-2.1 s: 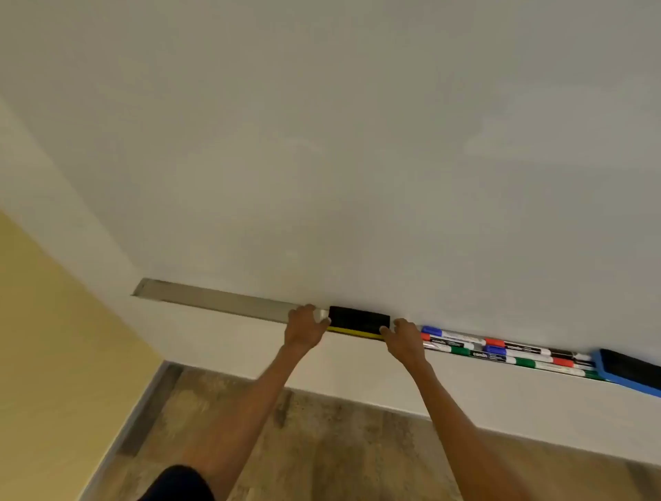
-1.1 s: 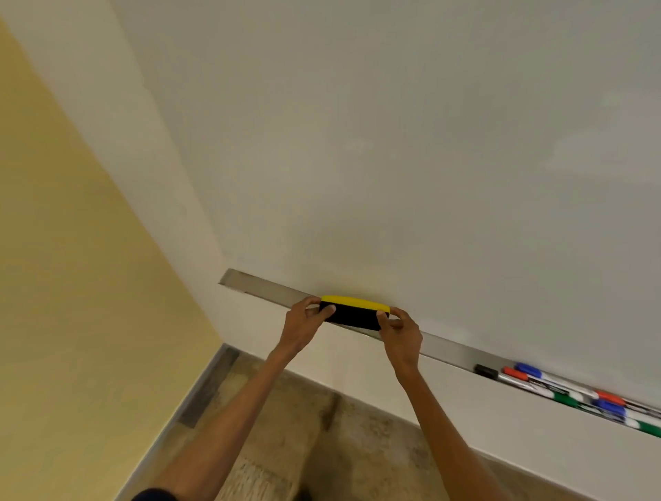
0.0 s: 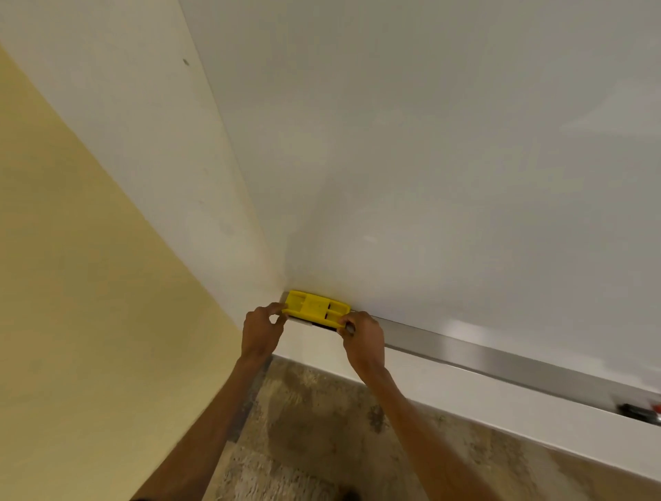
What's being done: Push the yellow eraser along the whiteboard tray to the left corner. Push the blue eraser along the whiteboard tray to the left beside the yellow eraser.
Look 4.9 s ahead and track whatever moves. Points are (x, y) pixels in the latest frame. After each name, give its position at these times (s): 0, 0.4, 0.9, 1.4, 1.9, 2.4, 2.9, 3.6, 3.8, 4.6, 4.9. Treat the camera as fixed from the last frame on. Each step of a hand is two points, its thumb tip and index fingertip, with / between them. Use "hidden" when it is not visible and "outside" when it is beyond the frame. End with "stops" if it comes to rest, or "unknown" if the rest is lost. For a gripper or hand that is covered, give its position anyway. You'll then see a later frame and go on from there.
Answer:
blue eraser: outside outside outside outside outside outside outside outside outside (454, 351) (400, 333)
left hand: (285, 316)/(287, 307) (327, 323)/(298, 296) (497, 384)/(451, 339) outside outside outside outside outside outside (444, 367)/(436, 350) (384, 346)/(372, 328)
right hand: (343, 328)/(340, 323) (402, 339)/(410, 325) (626, 429)/outside outside outside outside outside outside outside (501, 389)/(502, 379) (444, 363)/(441, 353)

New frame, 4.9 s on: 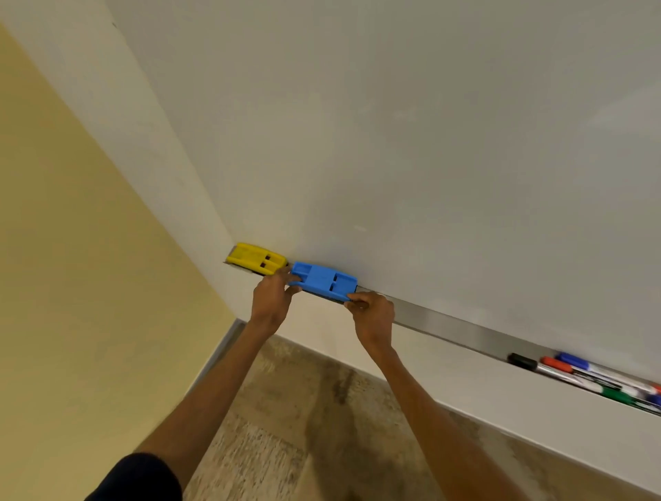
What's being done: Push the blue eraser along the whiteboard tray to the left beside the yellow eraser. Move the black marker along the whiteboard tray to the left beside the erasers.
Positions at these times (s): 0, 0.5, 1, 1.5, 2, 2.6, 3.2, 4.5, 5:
blue eraser: (323, 282) (314, 279) (305, 277) stops
black-capped marker: (554, 373) (554, 373) (554, 373) (554, 373) (554, 373) (546, 371) (548, 370) outside outside
left hand: (299, 286)/(293, 271) (283, 280)/(289, 273) (301, 285)/(304, 280) (487, 335)/(486, 331) (598, 387)/(597, 379) (584, 388)/(578, 381) (585, 388)/(584, 386) outside outside
right hand: (350, 305)/(350, 297) (333, 299)/(336, 294) (369, 311)/(367, 299) (564, 378)/(557, 370) outside outside outside outside outside

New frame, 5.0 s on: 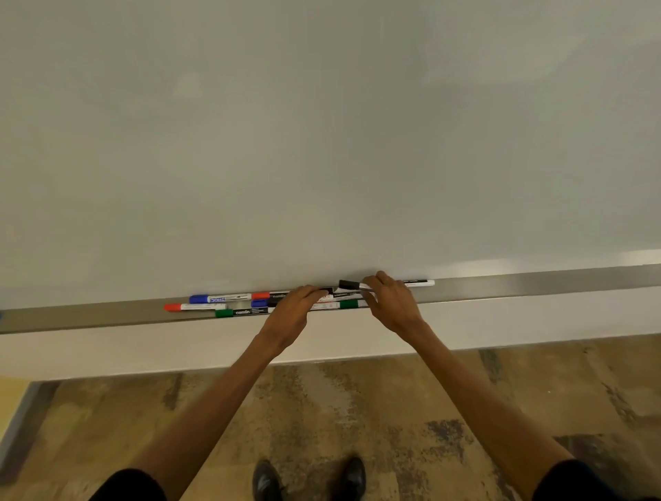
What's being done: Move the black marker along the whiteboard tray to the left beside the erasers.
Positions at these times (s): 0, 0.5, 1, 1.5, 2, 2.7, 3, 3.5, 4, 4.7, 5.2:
black-capped marker: (299, 301) (272, 312) (277, 310) (252, 311) (147, 334) outside outside outside (32, 314) (28, 321) (20, 320)
black-capped marker: (369, 287) (343, 293) (345, 293) (323, 286) (215, 293) (24, 314) (15, 318) (16, 318) (78, 319) (37, 309) (5, 312)
black-capped marker: (330, 290) (337, 290) (343, 289) (322, 280) (216, 291) (24, 316) (14, 326) stops
left hand: (297, 307)/(323, 288) (278, 316)/(297, 299) (284, 316)/(304, 298) (257, 313)/(270, 296) (144, 342)/(160, 331) outside outside outside (5, 329)/(31, 306) outside/(10, 312) outside
right hand: (366, 291)/(366, 283) (343, 292)/(345, 293) (352, 295)/(348, 284) (328, 298)/(327, 280) (223, 303)/(220, 288) (22, 315)/(29, 313) (17, 319)/(19, 318) outside/(9, 314) (68, 323)/(78, 319) (34, 313)/(33, 300) (28, 327)/(11, 318)

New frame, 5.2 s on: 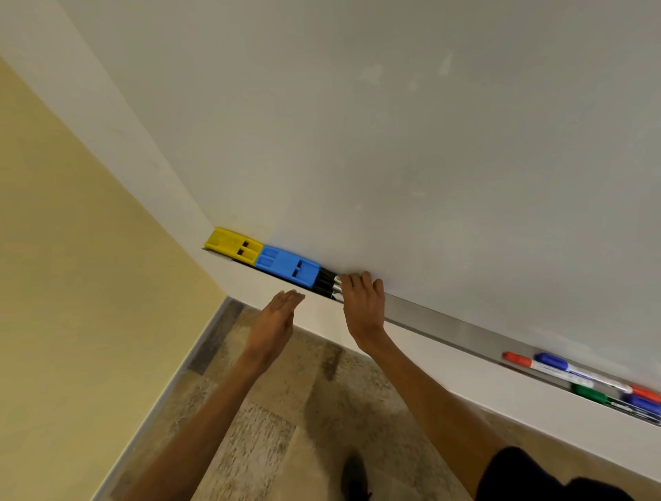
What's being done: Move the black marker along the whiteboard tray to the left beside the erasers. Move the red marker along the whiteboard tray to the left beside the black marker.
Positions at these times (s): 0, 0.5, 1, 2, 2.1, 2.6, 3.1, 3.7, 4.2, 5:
red-capped marker: (547, 370) (547, 370) (547, 370) (552, 366) (546, 364) (568, 388) (592, 395) (637, 398) (658, 408) (534, 356)
red-capped marker: (647, 395) (647, 395) (647, 395) (647, 395) outside outside outside outside outside outside
red-capped marker: outside outside outside outside outside outside outside outside outside (660, 391)
left hand: (287, 311)/(300, 294) (308, 311)/(319, 296) (445, 343)/(436, 341) (537, 371)/(549, 363) (526, 373)/(542, 362) (558, 392)/(568, 384) (583, 398)/(591, 390) (620, 397)/(632, 392) (641, 404)/(654, 398) (519, 359)/(525, 348)
right hand: (359, 304)/(348, 290) (373, 311)/(359, 291) (508, 360)/(502, 344) outside outside outside outside outside outside outside

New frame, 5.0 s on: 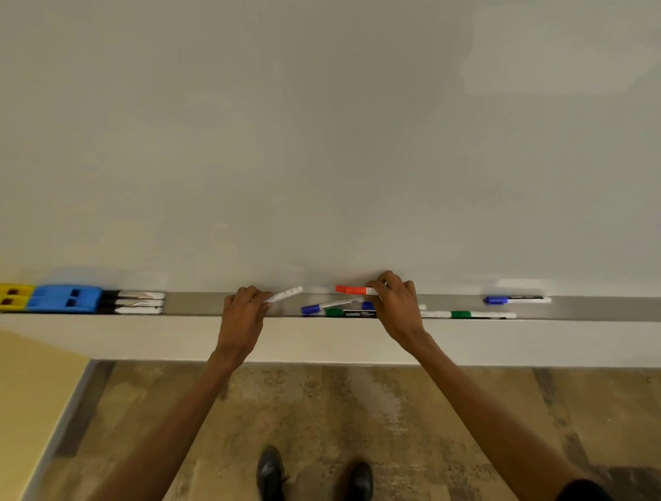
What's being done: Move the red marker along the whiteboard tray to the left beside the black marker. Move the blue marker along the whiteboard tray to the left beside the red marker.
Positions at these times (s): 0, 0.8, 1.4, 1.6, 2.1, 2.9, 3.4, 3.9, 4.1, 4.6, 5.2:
red-capped marker: (274, 299) (107, 301) (166, 293) (191, 295) (192, 306) stops
red-capped marker: (367, 290) (198, 306) (221, 301) (247, 303) (234, 298) (190, 296) stops
red-capped marker: (366, 292) (194, 308) stops
blue-capped marker: (329, 305) (329, 305) (329, 305) (329, 305) (329, 305) (329, 305) (329, 305) (335, 304) (339, 304) (342, 302) (375, 294)
blue-capped marker: (393, 307) (393, 307) (393, 307) (393, 307) (393, 307) (393, 307) (393, 307) (390, 308) (394, 307) (391, 308) (477, 296)
left hand: (263, 305)/(269, 295) (96, 313)/(100, 299) (152, 303)/(166, 290) (180, 304)/(193, 291) (166, 314)/(187, 295) (113, 323)/(121, 307) (189, 296)/(196, 291) (315, 309)/(317, 297) (323, 307)/(327, 300) (325, 308)/(329, 300) (356, 299)/(361, 292)
right hand: (375, 298)/(373, 289) (199, 307)/(198, 304) (214, 304)/(215, 288) (254, 311)/(245, 302) (240, 308)/(238, 295) (209, 313)/(195, 300) (270, 309)/(262, 297) (392, 311)/(388, 302) (406, 306)/(401, 299) (402, 304)/(397, 301) (487, 307)/(484, 297)

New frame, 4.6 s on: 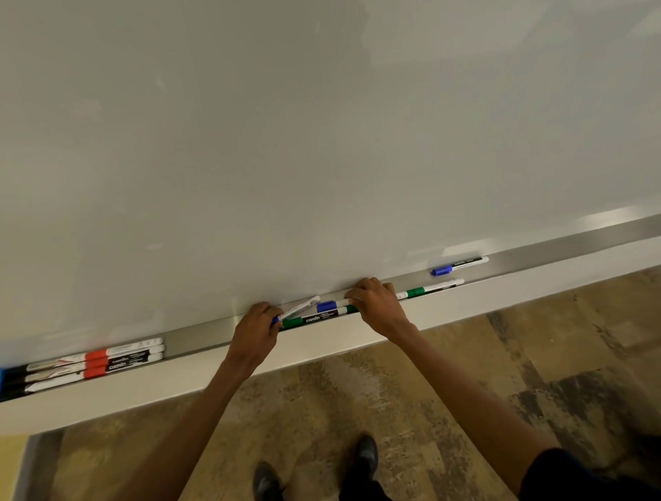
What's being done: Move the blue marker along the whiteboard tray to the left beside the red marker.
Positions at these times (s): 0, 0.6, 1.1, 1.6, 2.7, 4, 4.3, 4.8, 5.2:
blue-capped marker: (294, 310) (325, 294) (345, 304) (285, 304) (136, 342) (207, 335) (202, 336) stops
blue-capped marker: (345, 303) (425, 271) (462, 275) (380, 310) (188, 360) (220, 329) (184, 332) (180, 334) (192, 332)
blue-capped marker: (460, 265) (460, 265) (467, 266) (378, 290) (185, 350) stops
left hand: (277, 321)/(280, 312) (306, 306)/(310, 297) (325, 313)/(329, 303) (264, 317)/(267, 307) (99, 367)/(107, 353) (160, 357)/(177, 335) (129, 368)/(136, 341) (97, 379)/(106, 358) (168, 338)/(176, 329)
right hand: (354, 298)/(349, 295) (433, 281)/(429, 271) (473, 277)/(460, 268) (391, 308)/(377, 291) (197, 355)/(187, 347) (240, 332)/(236, 324) (208, 334)/(200, 324) (210, 344)/(196, 329) (279, 334)/(265, 321)

